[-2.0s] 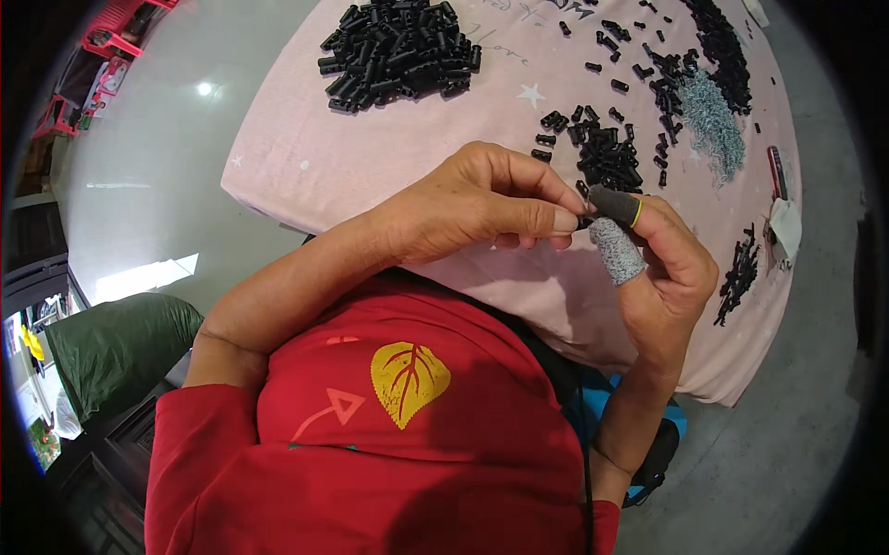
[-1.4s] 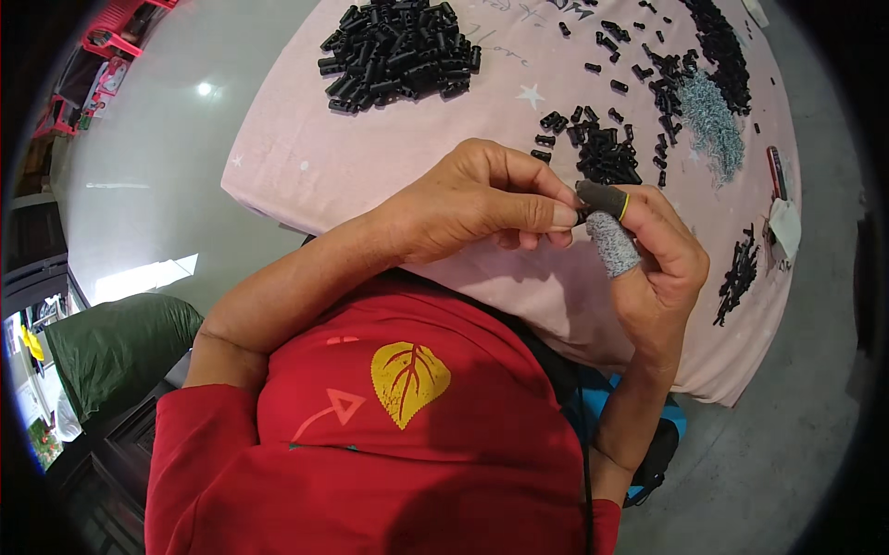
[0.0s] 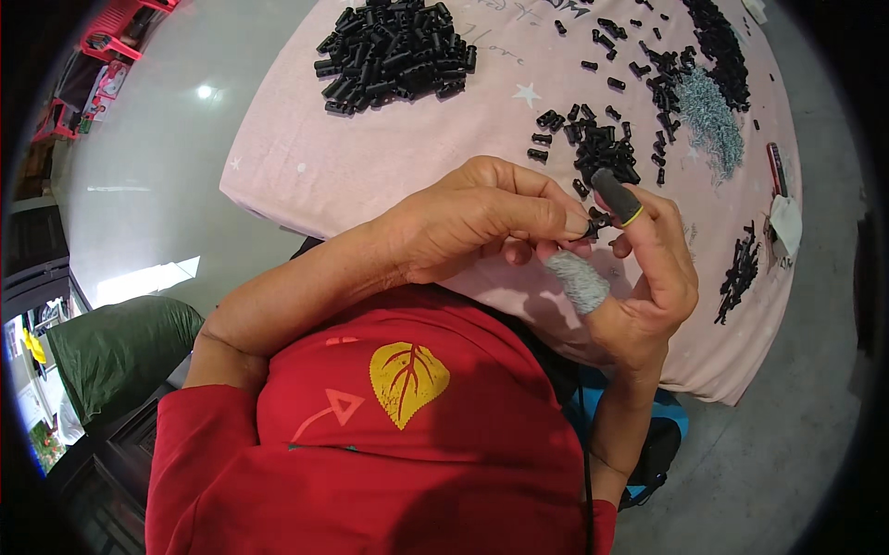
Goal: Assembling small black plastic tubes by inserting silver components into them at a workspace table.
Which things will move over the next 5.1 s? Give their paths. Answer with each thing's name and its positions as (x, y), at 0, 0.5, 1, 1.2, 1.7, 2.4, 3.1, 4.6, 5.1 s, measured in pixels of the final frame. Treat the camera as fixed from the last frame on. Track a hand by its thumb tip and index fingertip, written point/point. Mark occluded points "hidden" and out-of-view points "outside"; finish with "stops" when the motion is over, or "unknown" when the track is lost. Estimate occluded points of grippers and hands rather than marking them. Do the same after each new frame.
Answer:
small black plastic tube: (596, 223) (601, 224) (596, 235) (591, 240) (584, 250) (602, 239) hidden hidden hidden
left hand: (576, 222)/(584, 226) (582, 222)/(589, 229) (581, 232)/(586, 239) (580, 231)/(584, 239) (575, 239)/(577, 252) (541, 198)/(547, 215) (526, 173)/(533, 169) (530, 224)/(563, 206) (569, 194)/(599, 176)
right hand: (575, 251)/(605, 191) (577, 238)/(607, 184) (573, 242)/(596, 191) (572, 243)/(594, 197) (575, 252)/(590, 219) (594, 240)/(612, 233) (567, 232)/(577, 171) (629, 272)/(637, 255) (626, 284)/(629, 257)

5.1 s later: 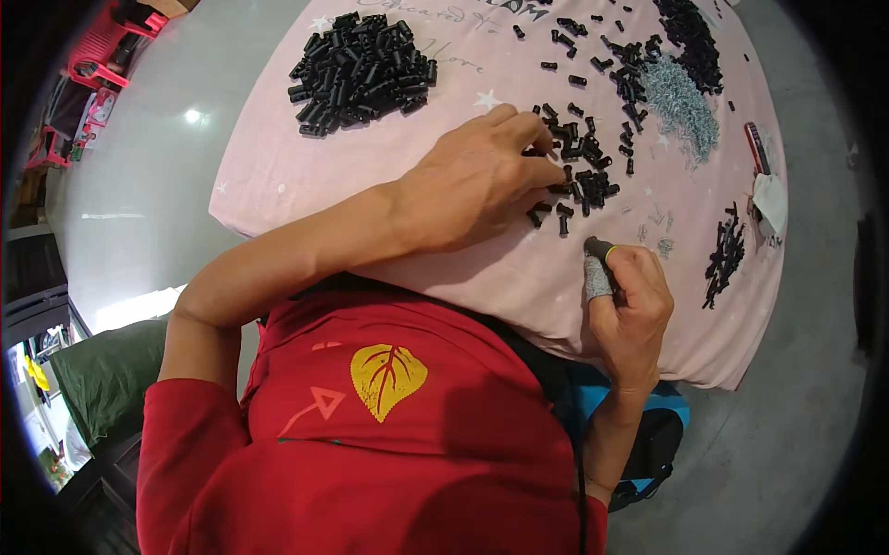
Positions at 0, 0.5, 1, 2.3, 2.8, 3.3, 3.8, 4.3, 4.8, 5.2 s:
left hand: (535, 193)/(563, 173) (554, 294)/(590, 314) unknown
right hand: (602, 276)/(603, 249) (601, 272)/(597, 248) (599, 274)/(598, 249) (583, 275)/(593, 252) (570, 279)/(579, 260) (573, 282)/(579, 265) (577, 283)/(585, 264) (566, 275)/(575, 265) (594, 261)/(605, 242) (567, 259)/(573, 245)

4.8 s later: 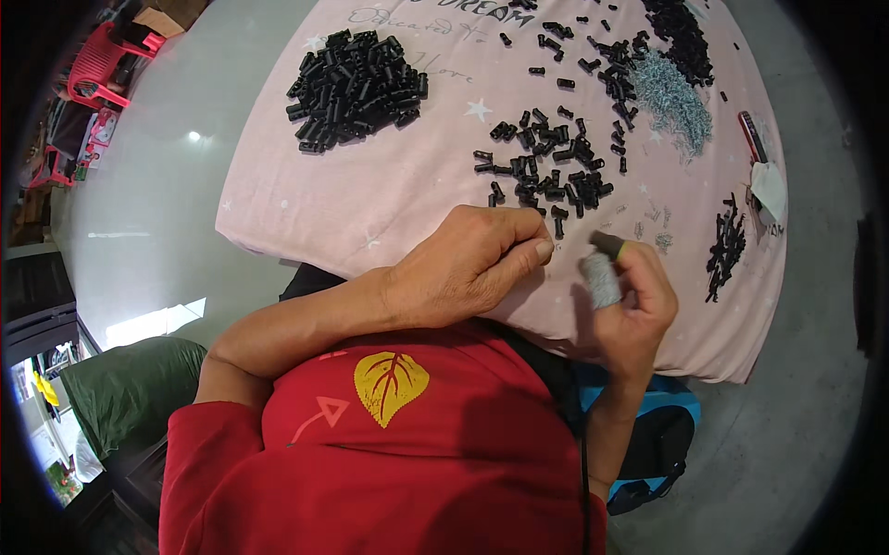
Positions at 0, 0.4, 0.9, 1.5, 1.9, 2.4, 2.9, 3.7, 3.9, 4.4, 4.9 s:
small black plastic tube: hidden hidden hidden hidden hidden (567, 214) (555, 232) (544, 221) (510, 215) (511, 213) (524, 219)
left hand: (545, 247)/(533, 252) (532, 246)/(525, 244) (500, 211)/(525, 191) (523, 208)/(538, 187) (543, 198)/(549, 183) (547, 221)/(552, 211) (537, 238)/(556, 222) (525, 234)/(544, 214) (494, 225)/(516, 208) (498, 222)/(515, 207) (507, 230)/(527, 213)
right hand: (593, 262)/(603, 242) (566, 261)/(571, 247) (573, 233)/(579, 218) (576, 240)/(581, 225) (580, 239)/(586, 224) (586, 242)/(592, 227) (583, 248)/(592, 228) (599, 238)/(597, 207) (593, 231)/(595, 211) (582, 240)/(568, 208) (570, 239)/(565, 204)

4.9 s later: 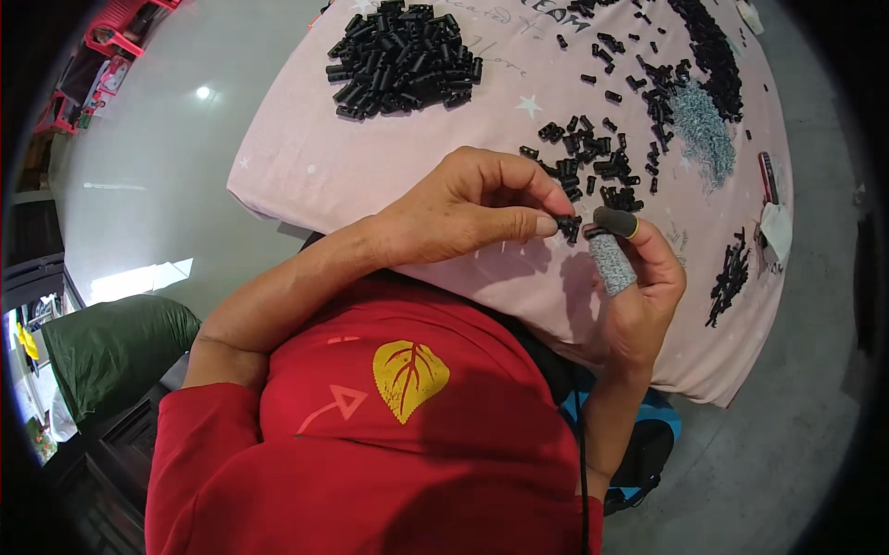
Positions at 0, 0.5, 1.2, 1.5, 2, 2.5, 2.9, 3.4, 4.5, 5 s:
small black plastic tube: (564, 222) (574, 239) (575, 241) (572, 240) (569, 238) (573, 228) (574, 233) (583, 239) (582, 235) (585, 243)
left hand: (548, 230)/(566, 216) (556, 247)/(572, 234) (559, 250)/(574, 240) (555, 246)/(570, 235) (550, 246)/(562, 235) (556, 234)/(567, 221) (561, 236)/(568, 229) (570, 243)/(575, 236) (572, 233)/(580, 234) (572, 236)/(580, 238)
right hand: (602, 248)/(602, 213) (606, 258)/(614, 224) (589, 255)/(594, 227) (591, 254)/(592, 230) (592, 252)/(592, 229) (589, 241)/(585, 216) (581, 245)/(584, 215) (567, 250)/(590, 199) (569, 244)/(588, 191) (579, 254)/(598, 220)

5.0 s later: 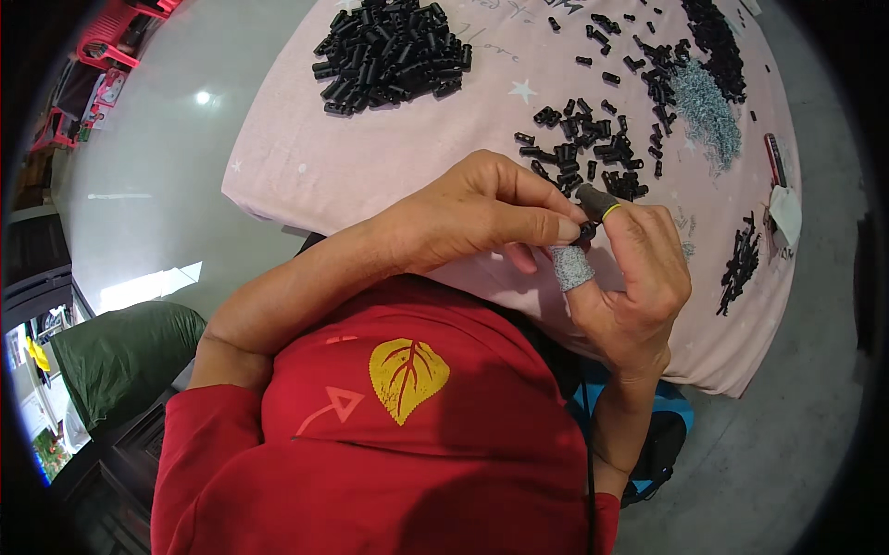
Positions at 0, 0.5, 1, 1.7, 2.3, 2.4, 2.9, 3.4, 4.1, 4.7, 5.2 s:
small black plastic tube: (586, 232) (593, 227) (595, 227) (592, 226) (605, 240) (602, 240) hidden hidden hidden hidden hidden
left hand: (571, 224)/(581, 227) (547, 199)/(556, 196) (527, 182)/(529, 185) (529, 184)/(532, 187) (578, 226)/(587, 235) (576, 227)/(585, 236) (469, 136)/(473, 116) (441, 142)/(438, 114) (540, 203)/(563, 175) (550, 233)/(583, 200) (563, 217)/(595, 195)
right hand: (581, 243)/(599, 207) (593, 239)/(605, 205) (583, 232)/(602, 205) (588, 237)/(599, 219) (590, 238)/(611, 203) (587, 240)/(606, 205) (562, 236)/(578, 201) (592, 221)/(599, 200) (611, 241)/(618, 226) (650, 248)/(657, 231) (651, 251)/(656, 230)

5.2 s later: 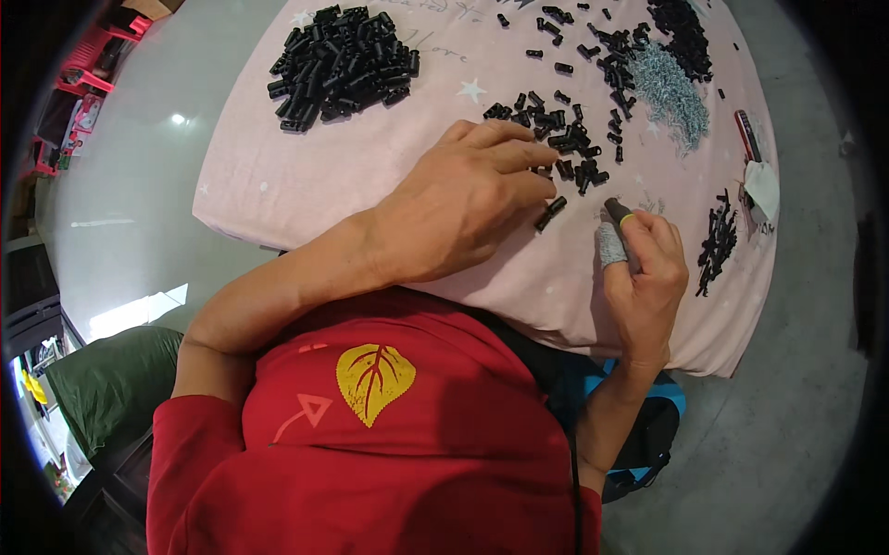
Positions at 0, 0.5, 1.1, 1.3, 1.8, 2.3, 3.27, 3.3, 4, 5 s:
small black plastic tube: hidden hidden (554, 202) (548, 194) (550, 207) (556, 218) (532, 202) (532, 202) (539, 224) (550, 222)
left hand: (521, 213)/(552, 188) (544, 215)/(562, 193) (543, 217)/(548, 196) (547, 208)/(559, 187) (538, 197)/(553, 193) (543, 212)/(554, 203) (515, 203)/(538, 193) (517, 205)/(540, 195) (524, 232)/(543, 223) (531, 228)/(546, 214)
right hand: (619, 239)/(622, 216) (608, 245)/(600, 214) (595, 239)/(589, 212) (595, 235)/(596, 209) (568, 231)/(570, 204) (576, 222)/(574, 194) (562, 244)/(556, 210) (564, 243)/(559, 211) (557, 241)/(559, 211) (572, 235)/(573, 207)

